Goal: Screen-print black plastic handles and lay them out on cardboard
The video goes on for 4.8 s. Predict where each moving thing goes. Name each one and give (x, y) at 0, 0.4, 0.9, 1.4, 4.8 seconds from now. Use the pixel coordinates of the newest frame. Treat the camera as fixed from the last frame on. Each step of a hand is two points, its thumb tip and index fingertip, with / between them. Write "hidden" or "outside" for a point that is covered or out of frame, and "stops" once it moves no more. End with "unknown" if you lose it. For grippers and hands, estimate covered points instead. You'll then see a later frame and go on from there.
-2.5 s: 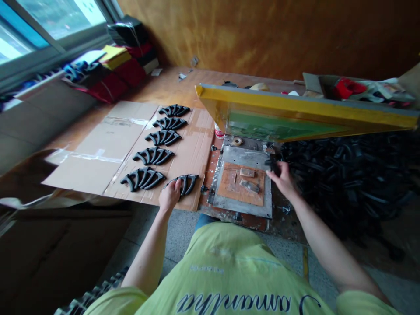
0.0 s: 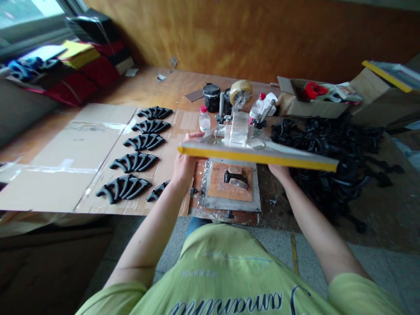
yellow-edged screen printing frame: (246, 151) (251, 118) (251, 118) (251, 118) (239, 173)
black plastic handle: (236, 178) (233, 172) (150, 203) (148, 204) hidden
left hand: (188, 134)/(203, 136) (228, 172)/(229, 177) (156, 198)/(161, 202) (155, 199)/(153, 210) (202, 162)/(204, 162)
right hand: (262, 154)/(262, 155) (236, 176)/(237, 178) (276, 153)/(272, 152) (280, 150)/(277, 151) (267, 161)/(263, 155)

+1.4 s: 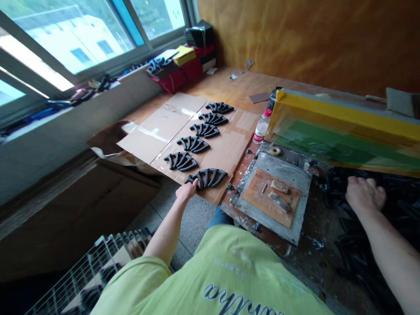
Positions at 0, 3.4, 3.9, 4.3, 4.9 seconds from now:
yellow-edged screen printing frame: (341, 138) (288, 192) (275, 190) (275, 189) (298, 183)
ink-covered squeegee: (333, 155) (333, 155) (292, 179) (284, 191) (310, 152)
left hand: (198, 180)/(193, 188) (253, 165)/(253, 165) (247, 180)/(246, 173) (248, 180)/(247, 174) (255, 147)/(258, 155)
right hand: (352, 186)/(347, 186) (330, 192)/(325, 183) (281, 190)/(277, 189) (280, 195)/(274, 195) (350, 172)/(346, 173)

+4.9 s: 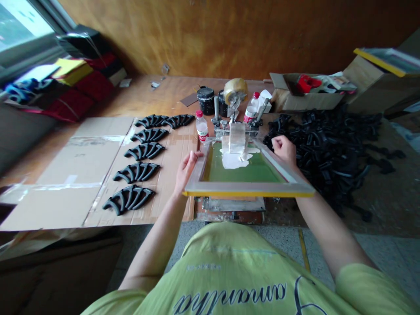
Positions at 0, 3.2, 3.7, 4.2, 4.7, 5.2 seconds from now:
yellow-edged screen printing frame: (241, 166) (247, 119) (247, 119) (238, 174) (233, 176) (233, 177)
ink-covered squeegee: (237, 138) (237, 138) (237, 138) (237, 138) (234, 171) (235, 185)
black plastic handle: hidden (268, 161) (236, 180) hidden hidden hidden
left hand: (194, 153)/(203, 157) (185, 186)/(178, 188) (180, 158)/(181, 161) (195, 167)/(204, 167) (207, 185)/(205, 180) (207, 185)/(206, 181)
right hand: (269, 141)/(269, 142) (267, 165)/(264, 158) (233, 184)/(227, 178) (266, 159)/(265, 150) (238, 175)/(235, 176) (238, 185)/(232, 185)

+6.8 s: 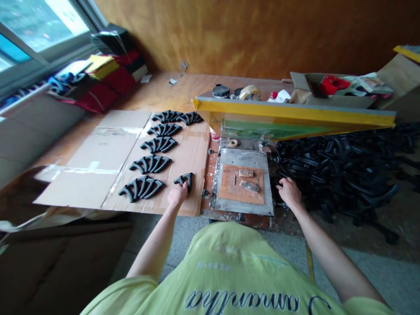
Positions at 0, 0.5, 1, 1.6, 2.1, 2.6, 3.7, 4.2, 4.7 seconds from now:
yellow-edged screen printing frame: (269, 121) (269, 121) (250, 173) (242, 178) (243, 178) (268, 134) (271, 122) (271, 122) (251, 174)
ink-covered squeegee: (251, 139) (251, 139) (251, 139) (247, 185) (247, 168) (255, 115) stops
black plastic handle: (281, 184) (245, 179) hidden hidden hidden (247, 180) (177, 184) stops
black plastic handle: hidden hidden hidden hidden hidden hidden (283, 167) (244, 179) hidden
right hand: (279, 186)/(280, 184) (246, 179)/(241, 176) (278, 160)/(273, 157) (250, 186)/(246, 188) (242, 176)/(240, 170) (262, 165)/(266, 167) (284, 174)/(282, 166) (248, 179)/(243, 179) (277, 164)/(272, 163)

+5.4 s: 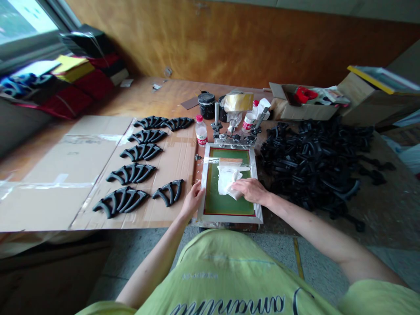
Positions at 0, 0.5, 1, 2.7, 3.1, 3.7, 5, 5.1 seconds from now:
yellow-edged screen printing frame: (230, 183) (230, 183) (247, 151) (250, 128) (233, 183) (229, 183) (254, 130) (254, 130)
ink-covered squeegee: (236, 189) (233, 175) (235, 131) (235, 131) (235, 131) (236, 187) hidden hidden
left hand: (205, 189)/(202, 182) (205, 188)/(202, 182) (187, 140)/(200, 144) (182, 130)/(195, 131) (199, 181)/(201, 177) (204, 189)/(202, 183) (217, 171)/(221, 174) (224, 184)/(228, 189)
right hand: (240, 188)/(232, 191) (233, 182)/(228, 178) (257, 160)/(259, 159) (231, 183)/(236, 184) (259, 158)/(258, 155) (239, 187)/(236, 188) (235, 182)/(238, 184) (232, 183)/(234, 185)

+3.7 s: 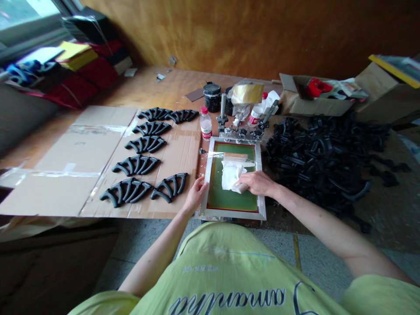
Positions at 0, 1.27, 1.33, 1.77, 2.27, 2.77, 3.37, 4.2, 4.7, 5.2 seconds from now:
yellow-edged screen printing frame: (234, 179) (265, 124) (265, 124) (265, 124) (265, 124) (265, 124) (265, 124) (265, 124) (258, 123) (261, 123)
ink-covered squeegee: (241, 184) hidden hidden hidden hidden hidden (242, 114) stops
black plastic handle: (183, 182) (183, 182) (183, 182) (183, 182) (183, 182) (182, 181) (181, 146) (187, 125) hidden hidden
black plastic handle: (176, 185) (176, 185) (176, 185) (176, 185) (176, 185) (174, 183) (174, 146) (181, 126) hidden hidden
black plastic handle: (169, 188) (169, 188) (169, 188) (169, 188) (169, 188) (166, 186) (160, 145) (173, 125) hidden hidden
black plastic handle: (161, 194) (161, 194) (161, 194) (161, 194) (161, 194) (159, 191) (155, 148) (169, 127) hidden hidden
black plastic handle: hidden (235, 177) (232, 176) (158, 200) (157, 200) (153, 200) (157, 156) (167, 134) hidden hidden
black plastic handle: hidden hidden hidden hidden (279, 175) (235, 179) stops
left hand: (208, 183)/(205, 178) (222, 166)/(226, 170) (229, 180)/(232, 184) (166, 195)/(170, 201) (163, 197)/(161, 203) (185, 186)/(175, 187) (183, 154)/(176, 153) (191, 132)/(183, 127) (181, 99)/(190, 103) (198, 102)/(199, 118)
right hand: (244, 183)/(240, 184) (239, 177)/(242, 179) (236, 179)/(238, 181) (267, 186)/(265, 181) (274, 179)/(272, 172) (240, 180)/(235, 179) (239, 180)/(237, 178) (239, 178)/(237, 178) (241, 181)/(235, 177) (242, 182)/(235, 178)

